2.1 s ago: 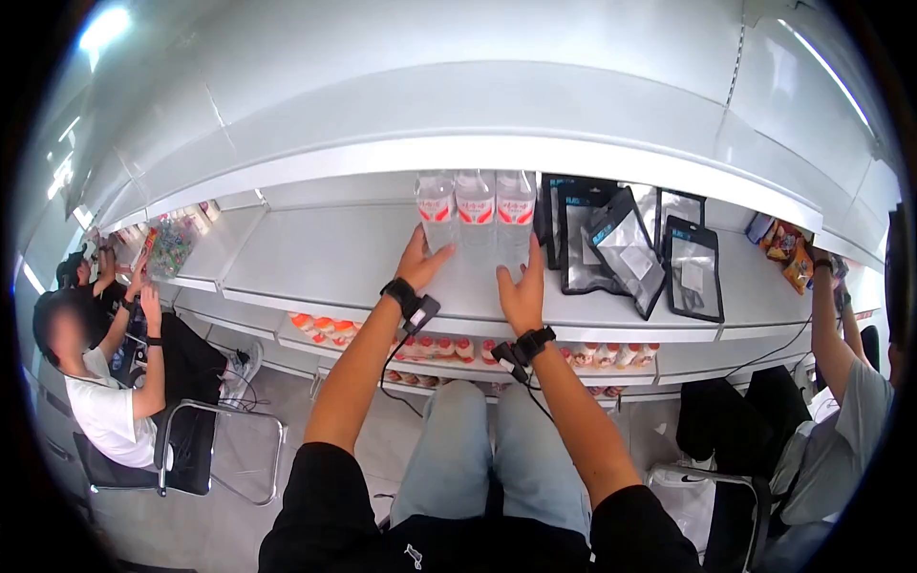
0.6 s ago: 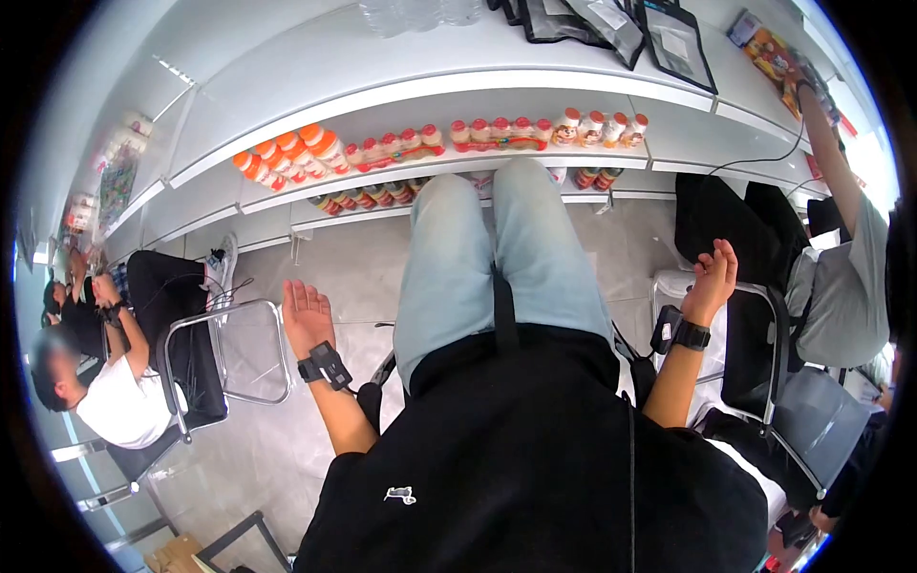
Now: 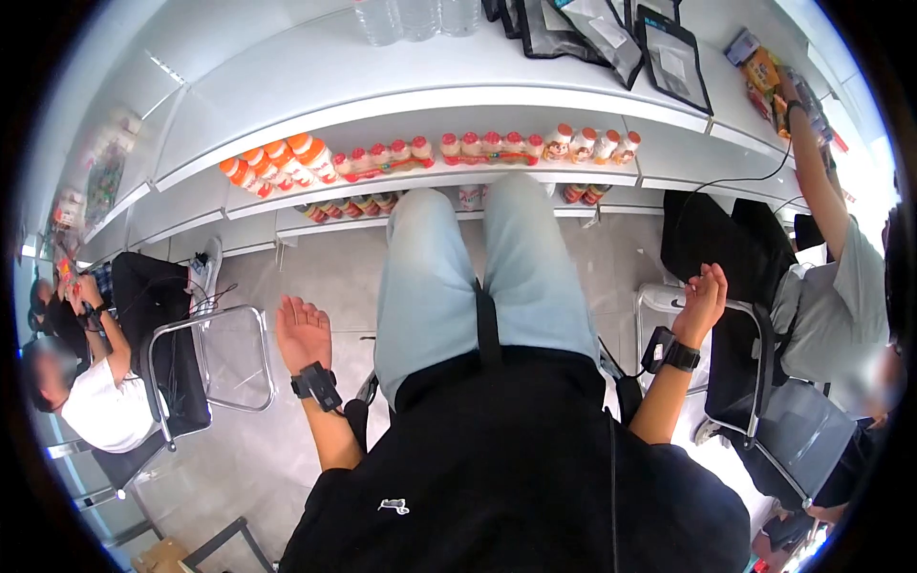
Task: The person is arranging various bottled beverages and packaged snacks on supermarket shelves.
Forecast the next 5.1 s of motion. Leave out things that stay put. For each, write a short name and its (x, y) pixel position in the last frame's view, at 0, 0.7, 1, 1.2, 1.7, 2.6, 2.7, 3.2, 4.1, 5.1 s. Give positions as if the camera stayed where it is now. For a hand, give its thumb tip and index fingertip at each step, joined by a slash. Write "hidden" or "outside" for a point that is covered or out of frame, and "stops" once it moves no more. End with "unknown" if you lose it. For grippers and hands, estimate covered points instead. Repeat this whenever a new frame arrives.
four-pack of cartoon milk drinks: (592, 145) (592, 145) (592, 145) (587, 149) (585, 148) (479, 65) (394, 57) (290, 70) (320, 14) (311, 4)
left hand: (278, 310)/(284, 299) (272, 314)/(278, 304) (269, 314)/(278, 304) (271, 311)/(281, 301) (315, 270)/(315, 259) (400, 100)/(379, 41) (330, 91)/(314, 48) (250, 99)/(234, 82) (284, 18)/(272, 18) (314, 175)/(316, 160)
right hand: (710, 273)/(714, 264) (624, 163)/(623, 129) (616, 157)/(614, 133) (617, 158)/(613, 132) (611, 165)/(606, 138) (542, 72)/(540, 21) (442, 53)/(445, 10) (378, 38)/(378, 18) (399, 67)/(396, 69) (523, 145)/(527, 124)

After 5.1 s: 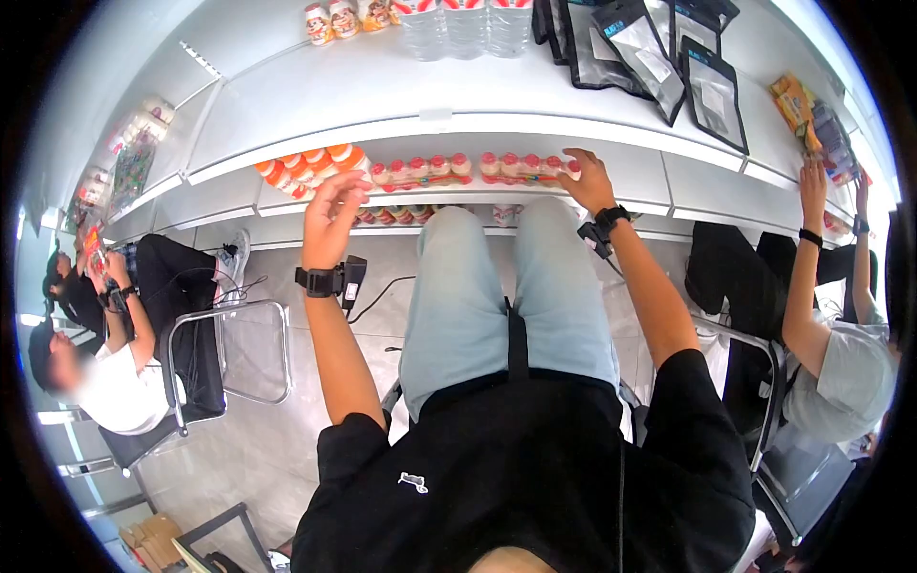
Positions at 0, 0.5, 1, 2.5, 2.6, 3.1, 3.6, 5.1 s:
five-pack of red-capped yogurt drinks: (529, 169) (531, 170) (557, 178) (336, 64) (334, 58) (361, 29) (350, 22) (350, 22)
five-pack of red-capped yogurt drinks: (421, 172) (421, 172) (421, 172) (421, 172) (421, 172) (421, 172) (421, 172) (419, 194)
left hand: (359, 193)/(361, 176) (361, 209)/(363, 192) (400, 217)/(394, 181) (293, 81)/(282, 64) (291, 76)/(280, 61) (324, 41)/(306, 34) (302, 82)/(291, 71) (364, 234)/(339, 198)
right hand: (564, 172)/(568, 151) (563, 187)/(568, 168) (603, 191)/(603, 153) (408, 87)/(402, 76) (405, 83)/(402, 74) (395, 87)/(393, 81) (411, 73)/(408, 72) (460, 198)/(455, 163)

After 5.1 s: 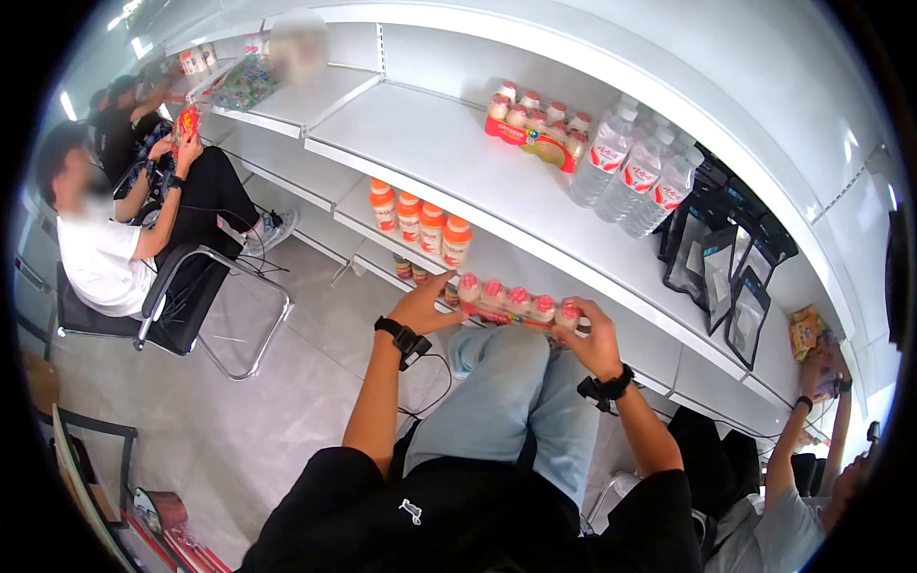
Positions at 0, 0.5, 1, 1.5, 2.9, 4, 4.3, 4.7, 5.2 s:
five-pack of red-capped yogurt drinks: (517, 305) (518, 192) (508, 145) (526, 144) (569, 135) stops
orange-capped milk drink bottle: (456, 242) (456, 242) (456, 242) (456, 242) (539, 262) (565, 150) stops
orange-capped milk drink bottle: (431, 229) (431, 229) (431, 229) (431, 229) (431, 229) (431, 229) (431, 229) (441, 231) (463, 255)
left hand: (465, 314)/(455, 270) (466, 187)/(454, 149) (468, 142)/(455, 119) (481, 131)/(470, 104) (512, 229)/(524, 191) (548, 189)/(540, 164) (504, 219)/(505, 216) (438, 221)/(434, 203) (453, 251)/(449, 224)
right hand: (558, 330)/(568, 302) (569, 223)/(584, 192) (579, 236)/(577, 229) (583, 236)/(579, 231) (594, 236)/(588, 231) (562, 217)/(568, 193) (586, 213)/(579, 201) stops

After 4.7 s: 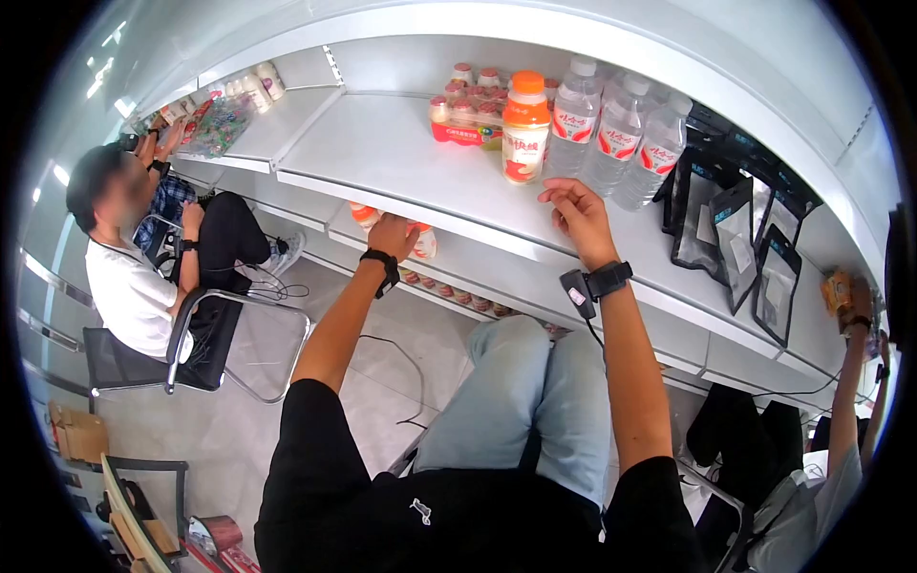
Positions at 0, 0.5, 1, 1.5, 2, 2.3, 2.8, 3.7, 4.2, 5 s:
orange-capped milk drink bottle: (420, 238) (429, 267) (457, 164) (468, 127) (479, 120) stops
orange-capped milk drink bottle: (392, 231) (392, 231) (392, 231) (392, 231) (392, 231) (392, 231) (392, 231) (398, 232) (396, 290) (413, 138)
left hand: (416, 228)/(410, 209) (421, 263)/(413, 235) (431, 135)/(422, 102) (465, 140)/(456, 115) (475, 157)/(467, 137) (485, 161)/(469, 135) (484, 158)/(461, 134) (403, 220)/(394, 202) (376, 270)/(366, 234) (415, 154)/(402, 124)
right hand: (555, 197)/(545, 185) (556, 197)/(545, 187) (557, 201)/(545, 192) (539, 208)/(537, 181) (536, 203)/(540, 173) (535, 204)/(536, 178) (541, 203)/(536, 193) (541, 195)/(534, 193) (542, 200)/(533, 196) (539, 208)/(535, 192)

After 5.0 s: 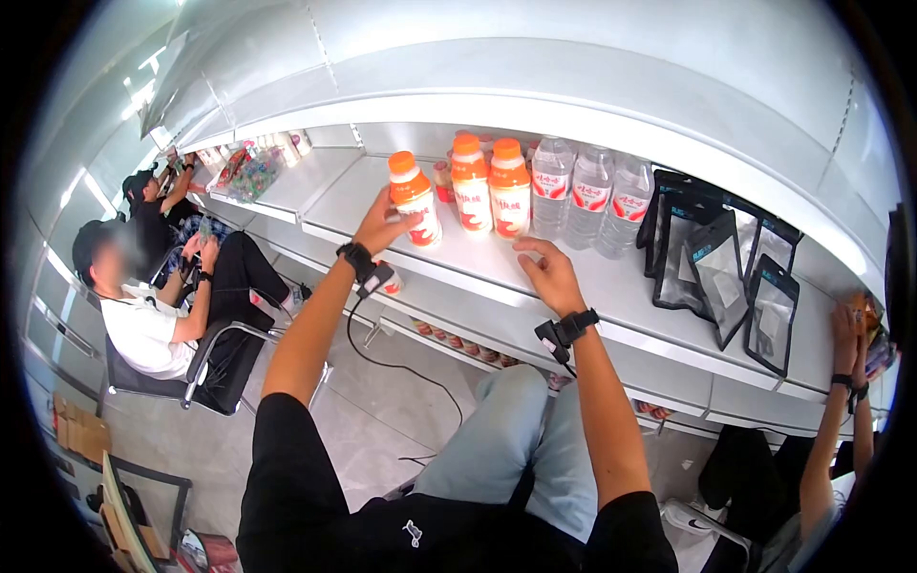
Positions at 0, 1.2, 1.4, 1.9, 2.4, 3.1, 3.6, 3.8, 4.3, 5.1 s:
orange-capped milk drink bottle: (414, 201) (439, 181) stops
orange-capped milk drink bottle: (390, 282) (390, 282) (380, 272) (373, 301) (370, 190) (408, 174) stops
left hand: (415, 215)/(406, 188) (365, 271)/(350, 267) (387, 265)/(363, 258) (388, 314)/(378, 291) (385, 192)/(375, 170) (413, 201)/(409, 182) (428, 337)/(436, 331) (439, 384)/(444, 378) (453, 392)/(458, 389) (397, 408)/(398, 405)
right hand: (521, 261)/(518, 246) (516, 253)/(515, 241) (516, 253)/(515, 244) (515, 253)/(514, 247) (518, 258)/(518, 251) (518, 257)/(518, 251) (558, 278)/(549, 272) (600, 341)/(591, 335) (663, 441)/(673, 433) (668, 406)/(675, 401)

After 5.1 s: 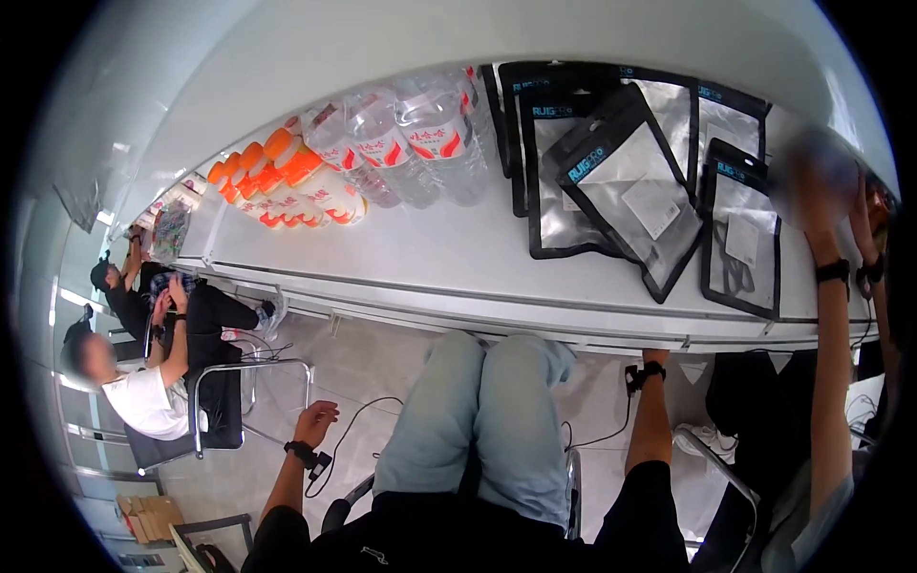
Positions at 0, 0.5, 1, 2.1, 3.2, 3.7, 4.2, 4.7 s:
dark sauce bottle with red cap: hidden (660, 370) (545, 505) (344, 487) (394, 177) (413, 169) (409, 181) (409, 181)
left hand: (332, 412)/(334, 408) (356, 407)/(359, 400) (388, 399)/(391, 383) (343, 253)/(327, 220) (332, 258)/(329, 244) (334, 255)/(334, 246) (473, 403)/(482, 394) (557, 404)/(567, 394)
right hand: (646, 333)/(654, 325) (652, 368)/(663, 358) (577, 493)/(608, 471) (364, 484)/(391, 456) (411, 240)/(428, 177) (420, 240)/(451, 196) (555, 376)/(561, 374) (618, 342)/(636, 331)

